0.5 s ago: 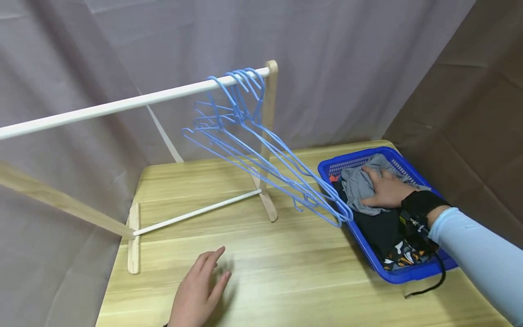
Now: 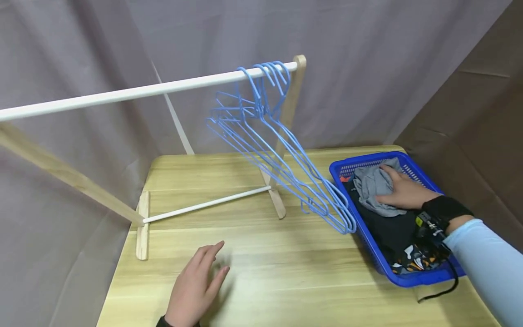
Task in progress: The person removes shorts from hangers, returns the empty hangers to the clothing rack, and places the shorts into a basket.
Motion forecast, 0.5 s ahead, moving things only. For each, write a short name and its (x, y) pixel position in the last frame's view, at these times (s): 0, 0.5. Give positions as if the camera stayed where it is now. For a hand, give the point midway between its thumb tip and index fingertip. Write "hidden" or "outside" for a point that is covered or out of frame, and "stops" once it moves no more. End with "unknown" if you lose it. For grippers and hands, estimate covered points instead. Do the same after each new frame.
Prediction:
left hand: (235, 254) (231, 243)
right hand: (385, 181) (398, 175)

